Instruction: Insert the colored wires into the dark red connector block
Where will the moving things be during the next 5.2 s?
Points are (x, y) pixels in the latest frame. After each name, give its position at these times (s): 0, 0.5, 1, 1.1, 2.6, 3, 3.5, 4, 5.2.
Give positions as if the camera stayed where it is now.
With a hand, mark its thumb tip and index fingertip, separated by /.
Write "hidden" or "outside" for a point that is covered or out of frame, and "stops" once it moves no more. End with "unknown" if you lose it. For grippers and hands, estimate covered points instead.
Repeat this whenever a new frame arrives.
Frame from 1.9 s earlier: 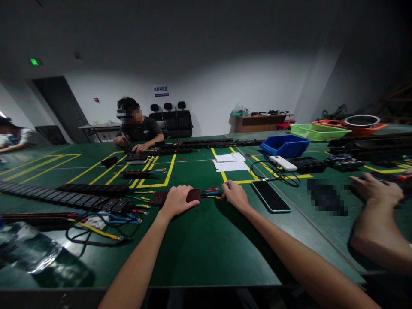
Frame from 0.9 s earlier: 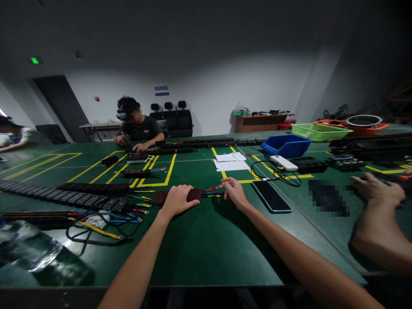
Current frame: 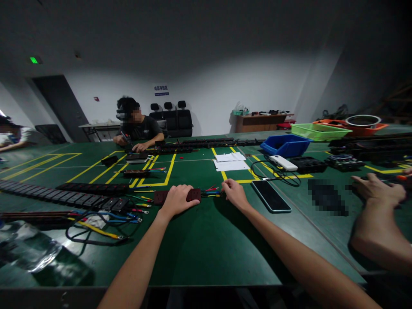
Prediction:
right hand: (223, 184)/(222, 187) (224, 184)/(222, 189) (223, 181)/(221, 185) (223, 181)/(221, 185) (225, 182)/(223, 186) (222, 182)/(221, 186) (222, 181)/(220, 188) (219, 187)/(222, 191) (218, 189)/(221, 197)

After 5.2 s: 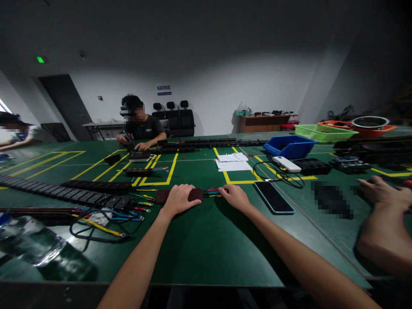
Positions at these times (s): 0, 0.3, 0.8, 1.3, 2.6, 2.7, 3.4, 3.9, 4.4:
left hand: (202, 201)/(195, 191) (201, 199)/(195, 188) (203, 198)/(196, 186) (204, 199)/(195, 184) stops
right hand: (220, 189)/(223, 197) (218, 187)/(221, 194) (218, 182)/(216, 187) (217, 182)/(215, 187) (218, 182)/(214, 188) (218, 183)/(213, 188) (218, 183)/(214, 188) (220, 183)/(216, 186) (221, 183)/(217, 186)

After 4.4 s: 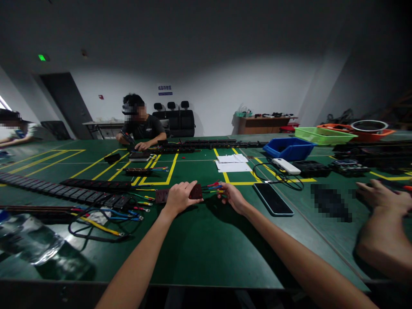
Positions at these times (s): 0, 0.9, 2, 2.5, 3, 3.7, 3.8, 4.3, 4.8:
right hand: (221, 183)/(216, 187) (219, 186)/(219, 184) (219, 185)/(222, 187) (219, 185)/(222, 187) (218, 189)/(217, 183) (214, 187)/(214, 193) stops

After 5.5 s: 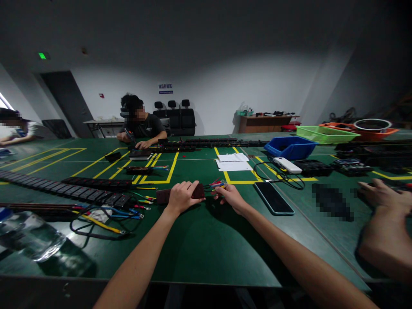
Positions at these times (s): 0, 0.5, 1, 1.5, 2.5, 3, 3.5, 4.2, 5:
right hand: (214, 189)/(212, 188) (213, 189)/(213, 189) (213, 190)/(213, 188) (225, 181)/(224, 182) (221, 182)/(221, 182) (219, 182)/(220, 183) (219, 184)/(219, 183) (219, 183)/(220, 184) (219, 184)/(218, 188)

